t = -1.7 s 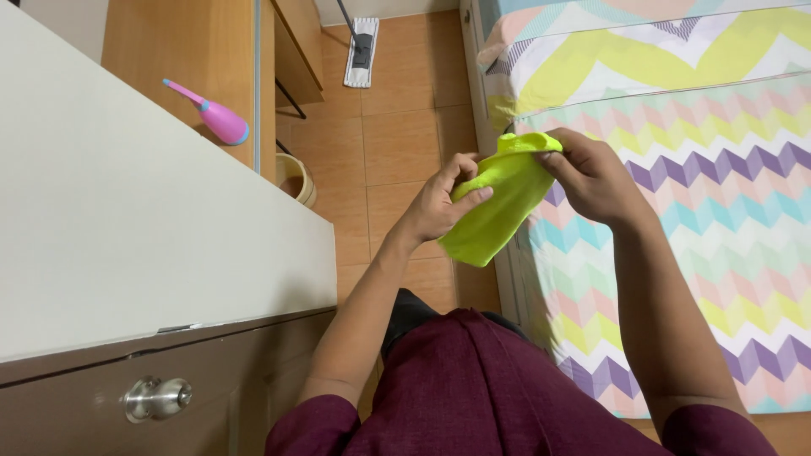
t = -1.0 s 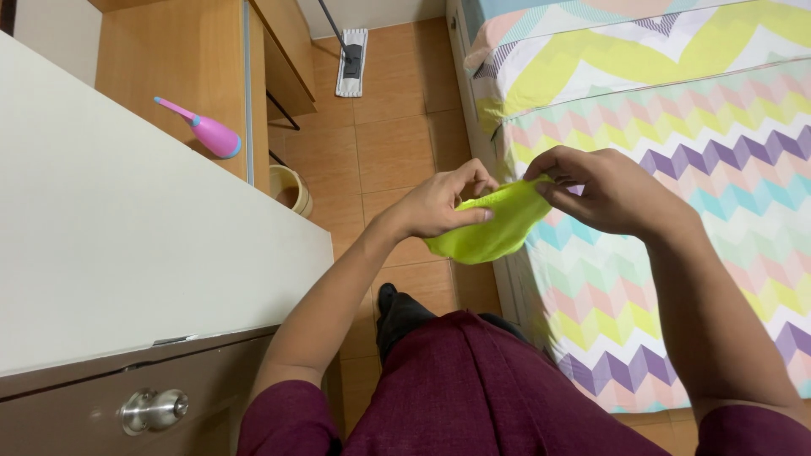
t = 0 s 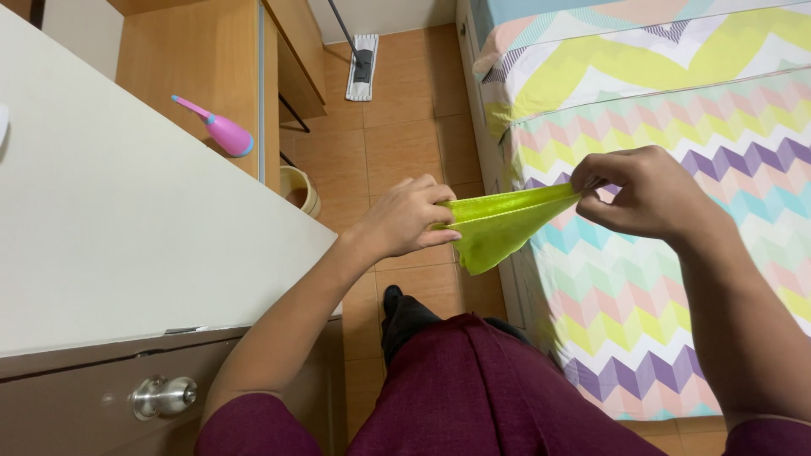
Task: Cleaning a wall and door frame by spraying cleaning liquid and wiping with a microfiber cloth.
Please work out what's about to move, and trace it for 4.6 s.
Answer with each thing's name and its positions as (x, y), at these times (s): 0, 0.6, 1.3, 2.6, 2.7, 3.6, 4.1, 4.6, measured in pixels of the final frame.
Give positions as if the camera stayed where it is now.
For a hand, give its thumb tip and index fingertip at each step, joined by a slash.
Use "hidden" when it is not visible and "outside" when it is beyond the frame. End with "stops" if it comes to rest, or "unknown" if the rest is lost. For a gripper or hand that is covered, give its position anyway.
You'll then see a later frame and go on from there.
neon yellow microfiber cloth: (499, 225) (470, 117) (461, 190) (474, 212) (472, 244) (396, 280) (391, 234) (434, 255)
pink spray bottle: (222, 129) (222, 129) (222, 129) (222, 129) (222, 129) (222, 129) (222, 129) (238, 147)
left hand: (458, 240)/(448, 225) (385, 77)/(393, 36) (423, 231)/(430, 219) (416, 227)/(422, 217) (410, 224)/(419, 220) (339, 281)/(347, 272) (266, 149)/(232, 155) (234, 140)/(202, 148)
right hand: (585, 200)/(578, 188) (622, 51)/(588, 20) (505, 224)/(497, 218) (511, 217)/(506, 205) (515, 213)/(507, 205) (426, 267)/(417, 265) (402, 229)/(406, 221) (447, 251)/(452, 248)

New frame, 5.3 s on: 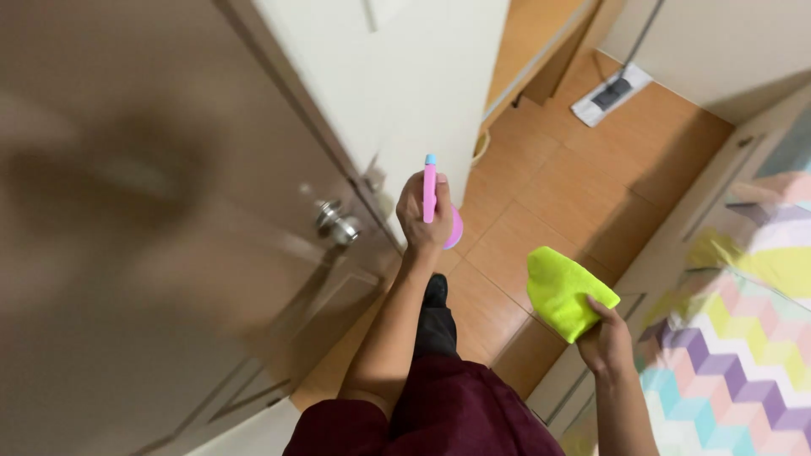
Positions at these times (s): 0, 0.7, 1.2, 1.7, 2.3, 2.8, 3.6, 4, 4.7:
neon yellow microfiber cloth: (566, 294) (412, 105) outside (405, 108) (503, 4) (532, 143) (495, 51) (470, 110) (433, 145)
pink spray bottle: (438, 209) (338, 287) (367, 264) (341, 240) (335, 236) (431, 167) (400, 227) (398, 208) (343, 281)
left hand: (439, 178)/(435, 175) (341, 264)/(342, 251) (378, 245)/(376, 227) (347, 218)/(349, 200) (345, 208)/(355, 188) (444, 120)/(430, 134) (410, 201)/(405, 197) (417, 191)/(400, 186) (366, 262)/(355, 246)
right hand: (594, 298)/(587, 285) (379, 121)/(394, 104) outside (376, 123)/(416, 89) (464, 24)/(491, 14) (558, 134)/(542, 111) (480, 64)/(488, 53) (488, 101)/(472, 91) (424, 144)/(424, 135)

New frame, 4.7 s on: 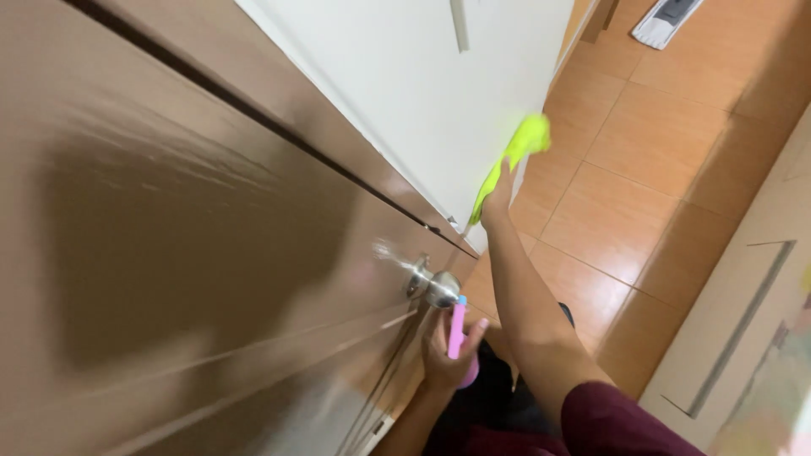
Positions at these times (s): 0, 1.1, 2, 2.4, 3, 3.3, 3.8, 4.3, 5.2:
neon yellow microfiber cloth: (513, 155) (489, 212) (517, 151) (532, 207) (490, 222) (592, 169) (546, 91) (546, 154) (499, 194)
pink spray bottle: (461, 345) (471, 326) (478, 295) (485, 281) (491, 299) (524, 214) (514, 252) (501, 254) (481, 330)
left hand: (483, 319)/(465, 303) (480, 304)/(470, 293) (487, 276)/(473, 265) (496, 255)/(483, 255) (497, 277)/(486, 267) (532, 189)/(520, 192) (520, 231)/(507, 225) (507, 232)/(495, 238) (480, 306)/(474, 306)
right hand: (504, 157)/(499, 144) (504, 202)/(502, 201) (508, 162)/(511, 153) (550, 206)/(524, 202) (499, 211)/(491, 212) (611, 170)/(584, 160) (541, 100)/(541, 93) (552, 161)/(530, 153) (483, 209)/(485, 198)

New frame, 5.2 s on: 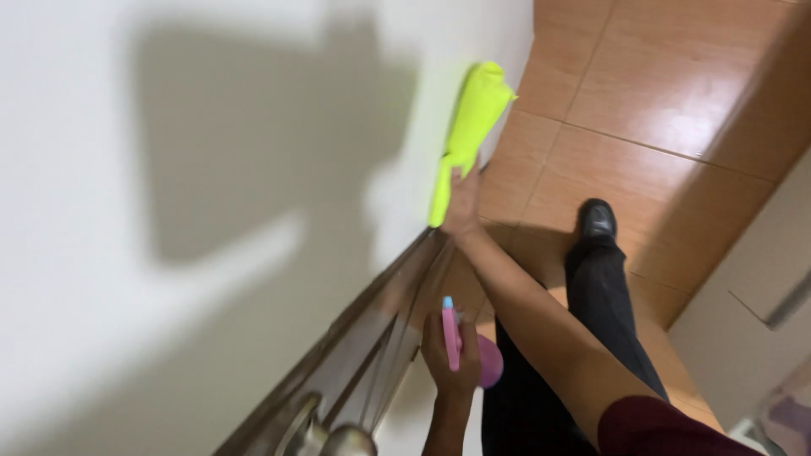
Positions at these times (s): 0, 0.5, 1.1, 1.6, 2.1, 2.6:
neon yellow microfiber cloth: (471, 127) (485, 68) (503, 66) (487, 138) (577, 129) outside
pink spray bottle: (466, 347) (494, 285) (505, 272) (498, 300) (555, 321) outside
left hand: (462, 311)/(454, 309) (493, 265)/(486, 260) (504, 257)/(497, 248) (496, 280)/(489, 271) (554, 290)/(543, 276) outside
right hand: (447, 163)/(450, 136) (478, 80)/(495, 50) (515, 46)/(504, 49) (489, 151)/(484, 143) (607, 95)/(553, 108) outside

